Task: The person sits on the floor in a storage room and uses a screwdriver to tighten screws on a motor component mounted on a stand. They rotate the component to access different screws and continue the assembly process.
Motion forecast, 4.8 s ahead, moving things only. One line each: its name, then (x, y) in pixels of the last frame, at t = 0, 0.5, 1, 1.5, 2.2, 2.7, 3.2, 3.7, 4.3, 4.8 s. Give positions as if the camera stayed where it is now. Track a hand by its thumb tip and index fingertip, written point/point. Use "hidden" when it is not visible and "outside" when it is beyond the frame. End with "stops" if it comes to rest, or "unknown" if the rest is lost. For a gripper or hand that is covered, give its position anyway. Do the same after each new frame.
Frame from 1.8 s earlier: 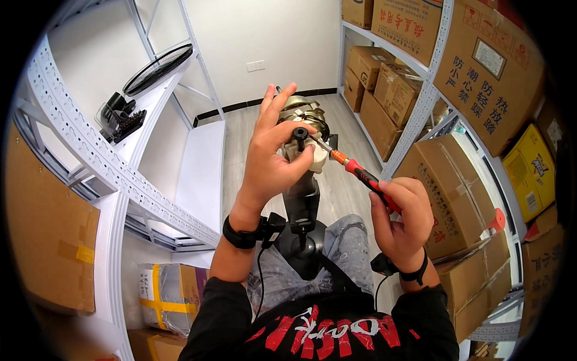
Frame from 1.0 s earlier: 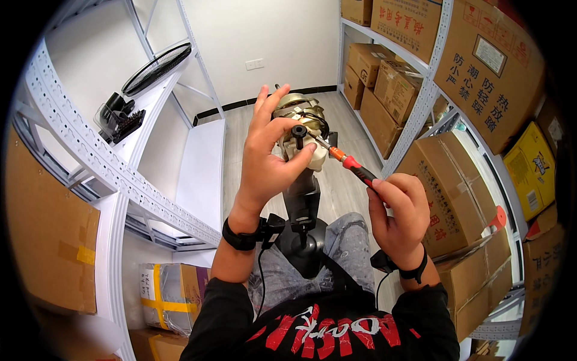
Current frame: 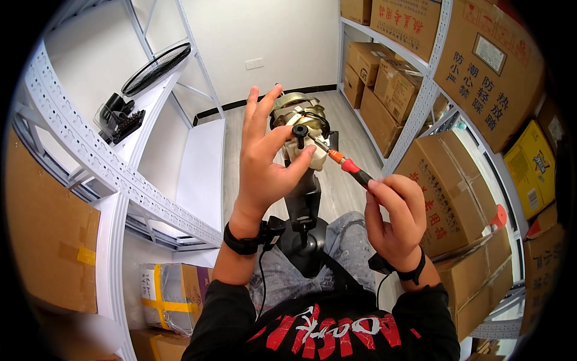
red and black screwdriver: (356, 172) (356, 172) (358, 169) (358, 169) (361, 169) (380, 174) (369, 170) (359, 169) (354, 172) (356, 172)
right hand: (371, 192)/(375, 180) (367, 197)/(370, 180) (373, 191)/(378, 172) (372, 190)/(378, 168) (371, 190)/(379, 168) (389, 193)/(421, 175) (377, 191)/(405, 182) (367, 193)/(395, 186) (361, 193)/(367, 176) (366, 192)/(373, 174)

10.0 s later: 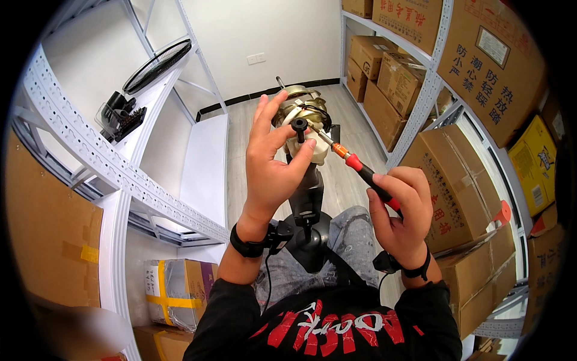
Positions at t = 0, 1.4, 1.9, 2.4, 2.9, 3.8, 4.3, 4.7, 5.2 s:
red and black screwdriver: (362, 169) (357, 165) (358, 164) (360, 171) (362, 174) (374, 199) (379, 197) (463, 149) hidden
left hand: (305, 142)/(304, 134) (303, 139)/(298, 132) (303, 139)/(300, 131) (305, 143)/(302, 134) (306, 142)/(303, 135) (304, 166)/(311, 148) (197, 137)/(188, 135) (136, 121)/(132, 125) (135, 119)/(136, 117)
right hand: (371, 190)/(378, 172) (368, 194)/(374, 169) (371, 187)/(378, 165) (372, 193)/(377, 178) (374, 196)/(380, 182) (385, 225)/(395, 214) (394, 216)/(401, 204) (458, 172)/(475, 159) (460, 168)/(471, 159)

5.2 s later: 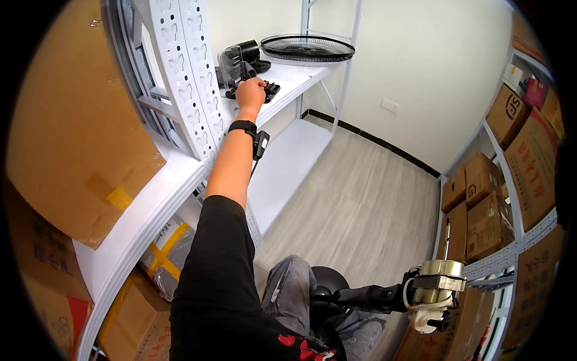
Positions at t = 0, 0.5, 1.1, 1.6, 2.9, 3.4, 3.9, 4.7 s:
red and black screwdriver: hidden hidden (472, 345) (458, 347) (417, 358) (415, 352) (416, 349) (425, 342)
fan motor on black stand: (437, 292) (437, 292) (437, 292) (437, 292) (432, 254) (443, 266) (444, 255) (446, 253)
left hand: (261, 87)/(264, 86) (259, 90)/(264, 89) (324, 158)/(332, 154) (377, 280)/(391, 262) (403, 292)/(403, 245) (412, 308)/(415, 257) (403, 307)/(407, 260) (409, 301)/(400, 272)
right hand: (470, 359)/(481, 356) (470, 358)/(478, 357) (468, 359)/(475, 356) outside/(462, 358) outside outside outside (415, 355)/(427, 357)

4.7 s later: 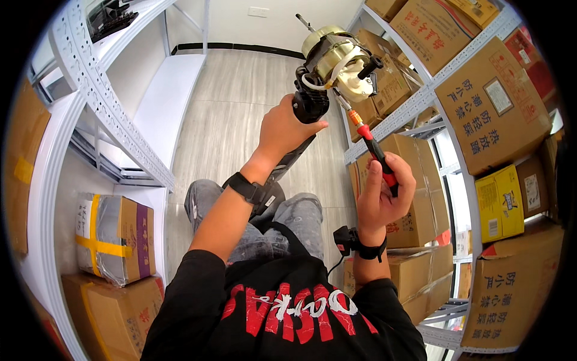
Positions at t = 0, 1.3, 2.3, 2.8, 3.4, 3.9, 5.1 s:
left hand: (326, 125)/(300, 104) (323, 57)/(339, 37) (320, 53)/(335, 24) (322, 58)/(332, 26) (325, 61)/(333, 30) (329, 92)/(344, 32) (327, 93)/(345, 31)
right hand: (370, 163)/(386, 156) (364, 161)/(382, 155) (373, 159)/(370, 158) (364, 159)/(373, 153) (370, 160)/(380, 146) (370, 164)/(380, 148) (371, 161)/(385, 146)

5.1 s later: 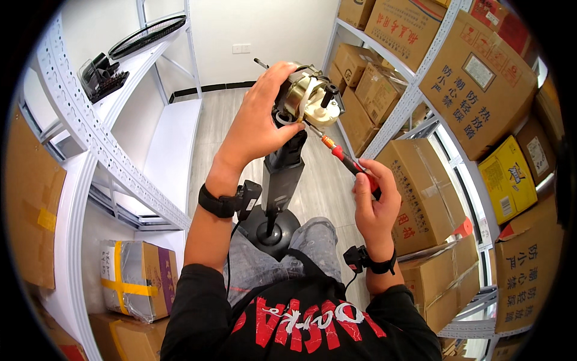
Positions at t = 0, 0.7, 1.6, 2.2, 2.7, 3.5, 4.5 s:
right hand: (354, 178)/(364, 160) (354, 179)/(365, 162) (353, 175)/(359, 160) (354, 179)/(360, 165) (353, 177)/(359, 163) (353, 176)/(364, 158) (345, 182)/(352, 167)

